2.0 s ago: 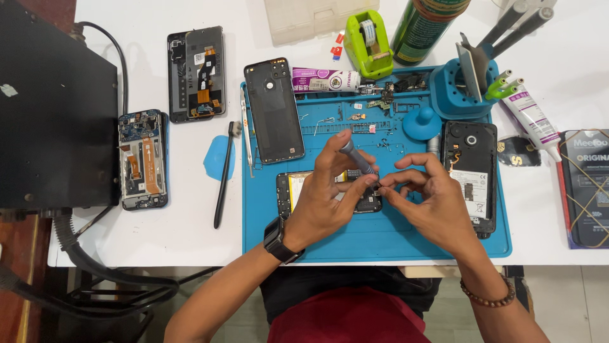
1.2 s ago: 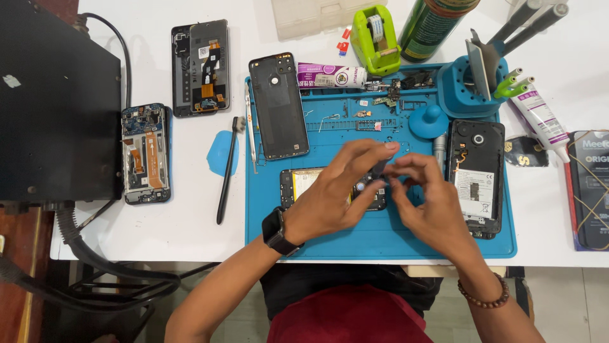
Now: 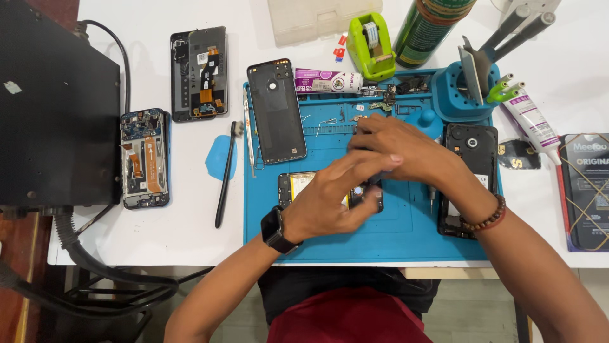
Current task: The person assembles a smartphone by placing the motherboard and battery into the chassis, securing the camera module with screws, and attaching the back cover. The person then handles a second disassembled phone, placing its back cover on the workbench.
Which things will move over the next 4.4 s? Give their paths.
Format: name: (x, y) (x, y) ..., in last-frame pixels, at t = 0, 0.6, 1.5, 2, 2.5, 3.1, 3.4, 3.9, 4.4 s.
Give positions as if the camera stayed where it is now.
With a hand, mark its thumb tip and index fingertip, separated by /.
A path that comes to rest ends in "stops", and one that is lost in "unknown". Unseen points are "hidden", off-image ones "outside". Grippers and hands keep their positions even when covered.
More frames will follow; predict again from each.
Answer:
blue-grey precision screwdriver: (375, 178) (324, 130) (315, 127) (321, 130) (322, 130) (334, 133) (334, 132) (343, 139) (355, 160)
left hand: (377, 190)/(394, 159) (339, 142)/(308, 98) (331, 138)/(287, 96) (336, 145)/(295, 99) (336, 146)/(296, 100) (347, 153)/(318, 105) (347, 153)/(317, 103) (352, 162)/(329, 110) (358, 183)/(360, 131)
right hand: (367, 169)/(359, 153) (386, 141)/(394, 129) (367, 157)/(374, 150) (370, 163)/(375, 138) (371, 161)/(376, 135) (371, 163)/(378, 137) (372, 164)/(381, 138) (371, 168)/(379, 142) (373, 192)/(372, 167)

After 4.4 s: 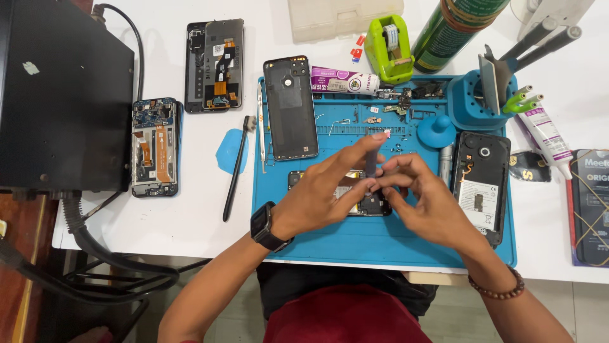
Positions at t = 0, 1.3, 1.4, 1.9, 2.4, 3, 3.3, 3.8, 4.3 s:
blue-grey precision screwdriver: (371, 164) hidden hidden (370, 197) (361, 172) (351, 144) (362, 143) (368, 146) (400, 166)
left hand: (372, 186)/(379, 135) (364, 212)/(389, 185) (367, 218)/(387, 188) (366, 215)/(385, 182) (369, 220)/(391, 190) (368, 166)/(332, 110) (379, 165)/(341, 106) (385, 169)/(350, 109) (398, 186)/(411, 140)
right hand: (384, 196)/(384, 170) (404, 205)/(395, 163) (413, 192)/(407, 161) (385, 162)/(385, 154) (376, 160)/(383, 156) (401, 182)/(406, 173) (406, 188)/(414, 163) (406, 186)/(417, 159) (401, 193)/(408, 167)

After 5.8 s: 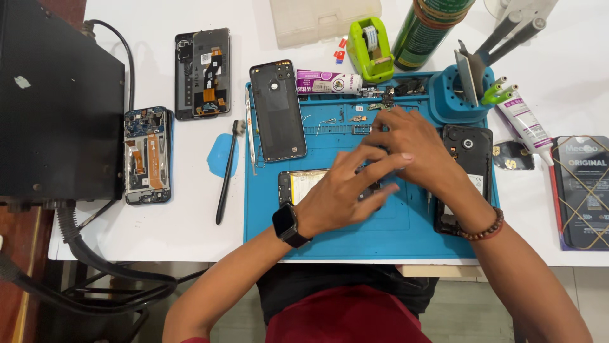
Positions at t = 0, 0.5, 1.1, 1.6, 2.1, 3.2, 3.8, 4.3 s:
blue-grey precision screwdriver: (376, 186) (382, 174) (363, 140) (362, 142) (381, 161) (386, 182) (391, 183) (385, 191)
left hand: (384, 192)/(404, 160) (387, 187)/(402, 150) (375, 162)/(347, 104) (375, 165)/(346, 106) (380, 183)/(386, 133) (378, 199)/(406, 167) (381, 200)/(401, 167) (377, 214)/(402, 203)
right hand: (375, 156)/(367, 147) (398, 157)/(400, 144) (396, 182)/(404, 158) (396, 179)/(407, 156) (393, 198)/(400, 169) (401, 210)/(403, 171) (401, 204)/(398, 169) (382, 149)/(378, 139)

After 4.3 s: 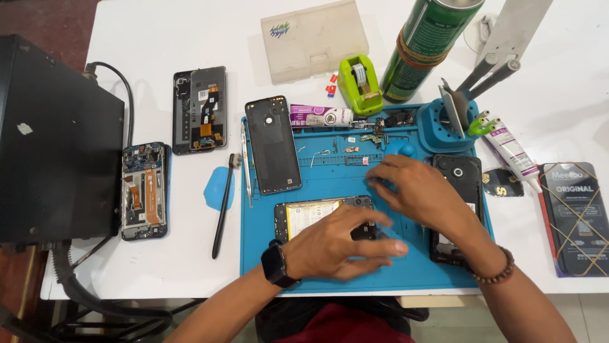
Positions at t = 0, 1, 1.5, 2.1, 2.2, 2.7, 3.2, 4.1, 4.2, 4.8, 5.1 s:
blue-grey precision screwdriver: (379, 236) hidden hidden hidden hidden hidden (338, 178) (326, 167) (327, 168) (333, 173) (341, 178)
left hand: (372, 258)/(395, 252) (380, 252)/(398, 218) (379, 248)/(404, 220) (377, 250)/(400, 222) (380, 246)/(406, 220) (379, 243)/(394, 204) (356, 197)/(314, 148) (345, 185)/(296, 139) (346, 186)/(297, 139) (351, 192)/(308, 145) (355, 197)/(321, 149)
right hand: (375, 190)/(371, 180) (384, 180)/(386, 169) (389, 202)/(387, 178) (388, 199)/(385, 177) (387, 199)/(385, 177) (386, 204)/(382, 181) (378, 208)/(378, 179) (376, 195)/(373, 173) (373, 201)/(369, 175) (370, 205)/(367, 177) (371, 205)/(367, 177)

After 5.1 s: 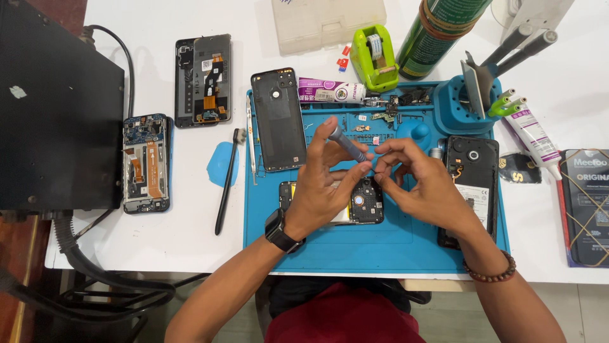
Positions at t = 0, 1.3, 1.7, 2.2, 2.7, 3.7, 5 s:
blue-grey precision screwdriver: (351, 149) (372, 161) (374, 163) (375, 167) (372, 160) (355, 142) (385, 162)
left hand: (365, 170)/(332, 117) (369, 182)/(382, 138) (370, 178)/(386, 137) (377, 188)/(392, 147) (372, 182)/(385, 139) (370, 163)/(342, 109) (386, 177)/(404, 137)
right hand: (380, 180)/(378, 150) (375, 183)/(377, 153) (384, 178)/(388, 141) (387, 176)/(391, 143) (388, 177)/(392, 144) (380, 178)/(389, 145) (408, 175)/(408, 131)

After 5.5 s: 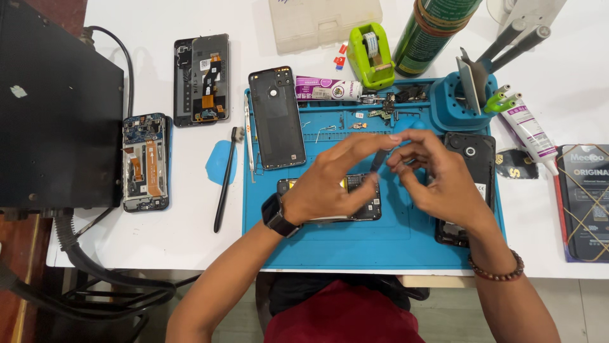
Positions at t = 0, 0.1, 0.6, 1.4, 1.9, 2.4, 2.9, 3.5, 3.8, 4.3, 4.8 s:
blue-grey precision screwdriver: (379, 160) (378, 162) (337, 120) (347, 153) hidden hidden hidden (303, 154) (303, 154) (303, 154) hidden
open smartphone with yellow-edged battery: (329, 199) (329, 199) (329, 199) (330, 198) (349, 178) (353, 171) (351, 162) (330, 165) (249, 126) (231, 115) (267, 127)
black phone back cover: (278, 117) (278, 117) (278, 117) (278, 117) (278, 117) (278, 117) (278, 117) (278, 117) (284, 113) (295, 106) (317, 118)
left hand: (377, 177)/(392, 137) (385, 183)/(395, 140) (353, 147)/(323, 89) (343, 170)/(342, 158) (359, 165)/(358, 160) (347, 148)/(365, 152) (326, 135)/(367, 145) (327, 138)/(361, 161) (232, 104)/(286, 103) (202, 93)/(267, 76) (230, 99)/(300, 88)
right hand: (399, 169)/(396, 138) (397, 170)/(393, 145) (394, 228)/(377, 205) (372, 229)/(373, 170) (381, 178)/(376, 156) (382, 152)/(376, 137) (387, 141)/(374, 137) (362, 142)/(361, 107) (314, 116)/(316, 109) (301, 113)/(314, 114) (328, 132)/(344, 134)

